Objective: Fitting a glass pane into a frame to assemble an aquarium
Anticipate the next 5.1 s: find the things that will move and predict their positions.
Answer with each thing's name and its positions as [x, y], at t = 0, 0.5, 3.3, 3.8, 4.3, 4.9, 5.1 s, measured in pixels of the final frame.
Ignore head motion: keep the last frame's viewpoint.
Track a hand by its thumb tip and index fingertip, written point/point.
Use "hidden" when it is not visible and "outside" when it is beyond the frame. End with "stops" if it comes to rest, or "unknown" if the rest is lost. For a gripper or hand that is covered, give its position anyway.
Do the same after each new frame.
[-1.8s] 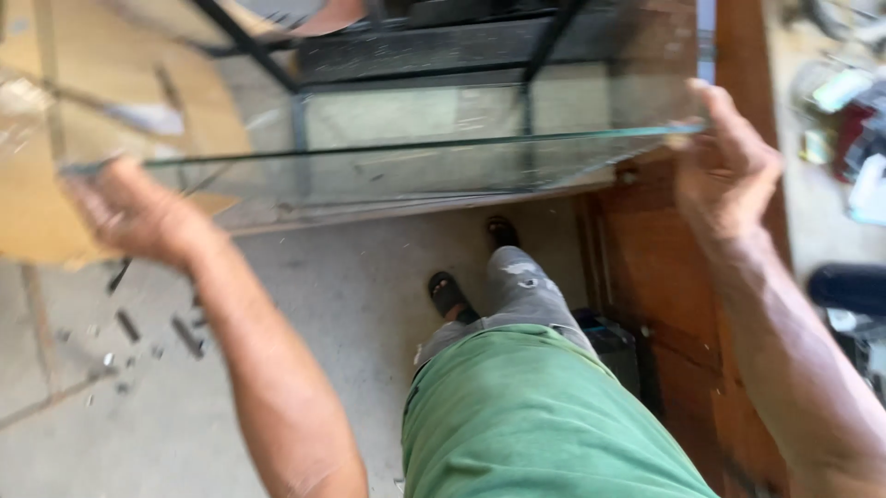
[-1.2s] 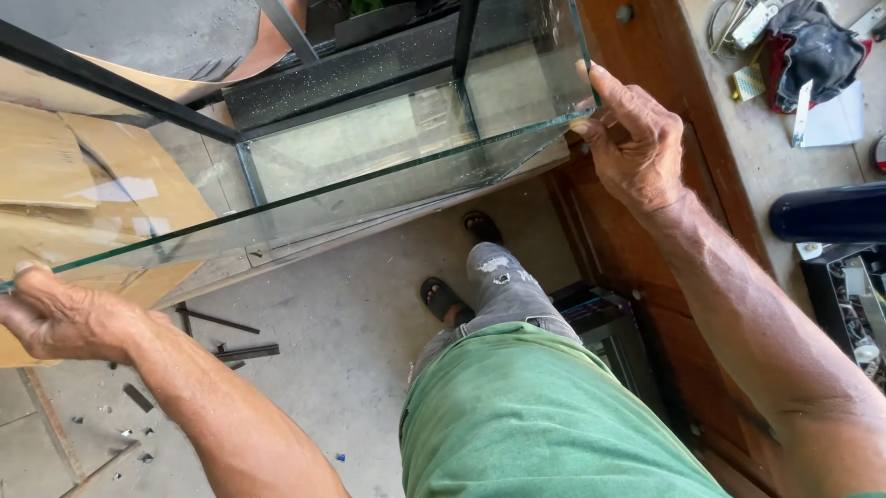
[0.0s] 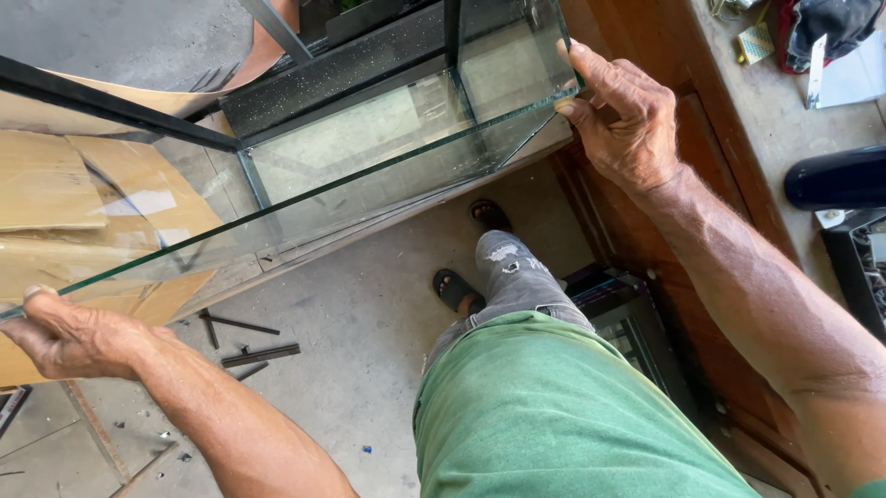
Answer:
large clear glass pane: [335, 223] [331, 220] [302, 227] [293, 212] [337, 155] [344, 130] [339, 134]
left hand: [37, 300]/[56, 324] [37, 299]/[56, 324] [19, 303]/outside [32, 279]/[5, 296] [19, 285]/[18, 280] [27, 265]/[35, 274] [24, 273]/[23, 283]

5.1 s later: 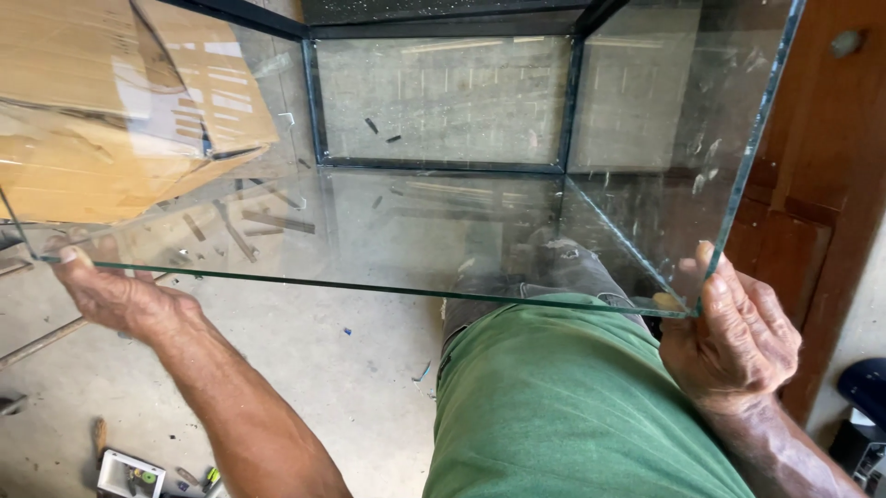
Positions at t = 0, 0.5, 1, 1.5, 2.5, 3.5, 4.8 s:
left hand: [68, 255]/[67, 238] [69, 259]/[69, 241] [66, 252]/[74, 235] [66, 256]/[65, 235] [67, 256]/[62, 243] [63, 259]/[74, 244] [100, 267]/[105, 248]
right hand: [667, 289]/[716, 282] [662, 291]/[715, 266] [666, 290]/[714, 267] [666, 286]/[716, 269] [681, 268]/[711, 263] [678, 271]/[714, 260] [687, 290]/[726, 276]

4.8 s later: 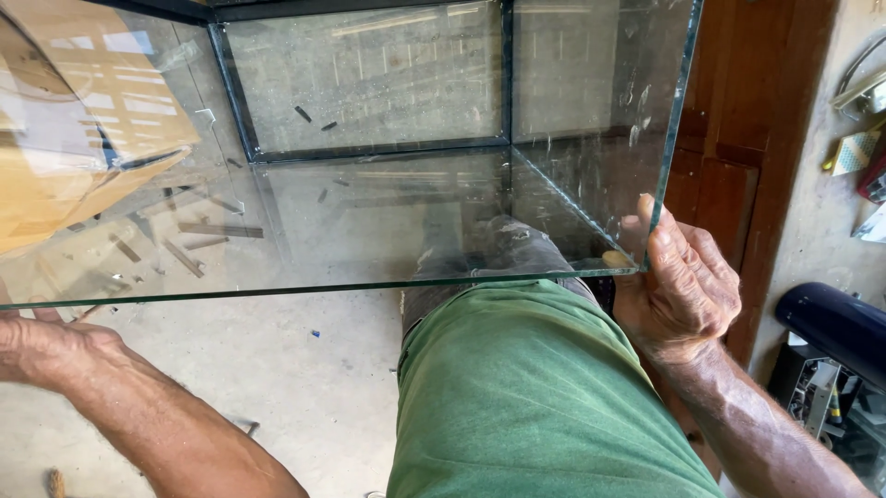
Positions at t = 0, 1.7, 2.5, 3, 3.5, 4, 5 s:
large clear glass pane: [346, 228] [275, 256] [326, 235] [338, 233] [332, 234] [334, 230] [361, 233]
right hand: [621, 246]/[654, 226] [580, 242]/[580, 222] [612, 247]/[649, 234] stops

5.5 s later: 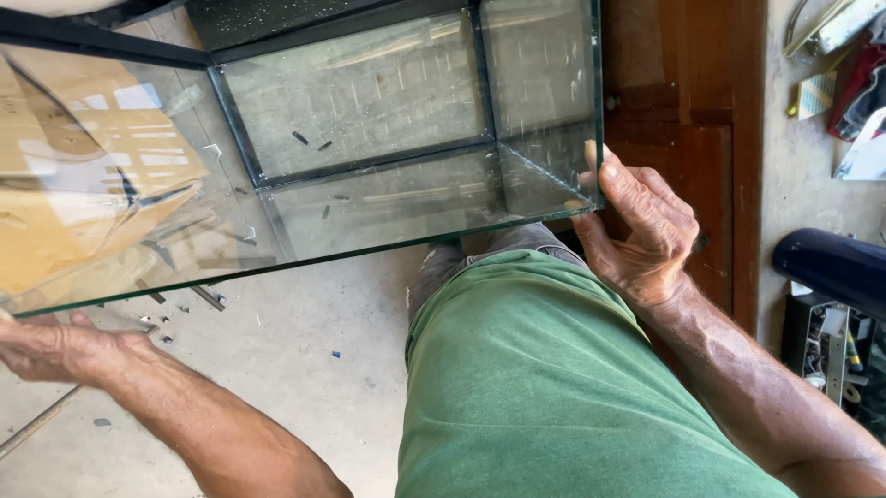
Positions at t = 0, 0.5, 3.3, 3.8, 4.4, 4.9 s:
large clear glass pane: [339, 217] [317, 221] [310, 246] [313, 241] [266, 236] [314, 225]
left hand: outside/[8, 306] outside outside outside outside outside

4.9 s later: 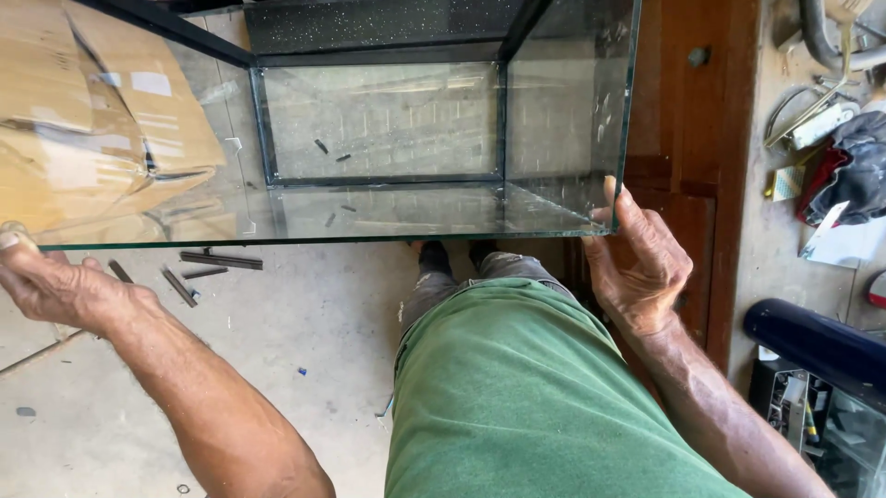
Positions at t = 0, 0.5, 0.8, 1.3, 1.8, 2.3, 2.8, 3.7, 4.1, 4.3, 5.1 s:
large clear glass pane: [353, 214] [350, 214] [350, 214] [345, 215] [346, 224] [343, 233] [355, 236] [376, 211] [380, 211] [384, 205] [377, 195]
left hand: [15, 243]/[19, 233] [18, 243]/outside [13, 241]/outside [11, 244]/outside [8, 242]/[11, 224] [5, 248]/[5, 231] [11, 252]/[20, 241] [18, 250]/[18, 252] [33, 270]/[24, 257] [45, 265]/[35, 253] [43, 259]/[32, 247]

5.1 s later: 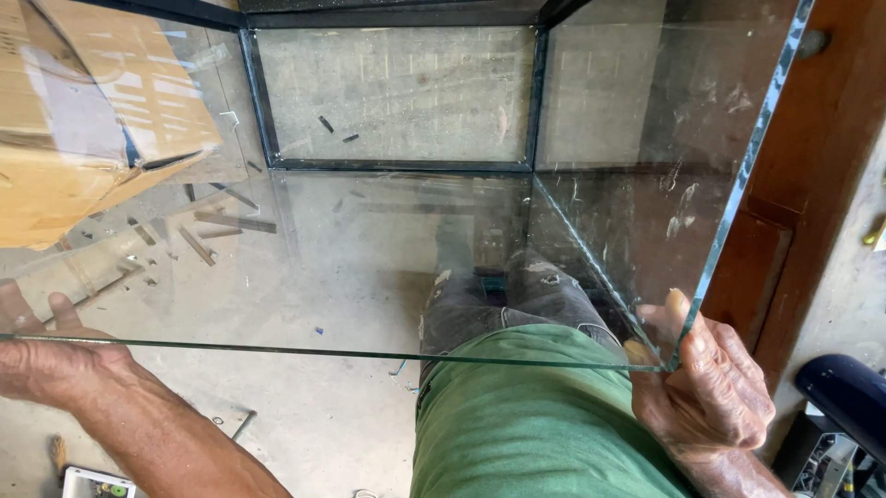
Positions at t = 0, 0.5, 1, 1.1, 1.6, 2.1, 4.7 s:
large clear glass pane: [360, 266] [355, 267] [314, 271] [305, 276] [267, 319] [282, 345] [370, 257]
right hand: [650, 328]/[696, 330] [653, 329]/[691, 331] [632, 326]/[677, 301] [627, 329]/[677, 308] [633, 337]/[677, 368] [633, 348]/[686, 368] [623, 356]/[642, 344]

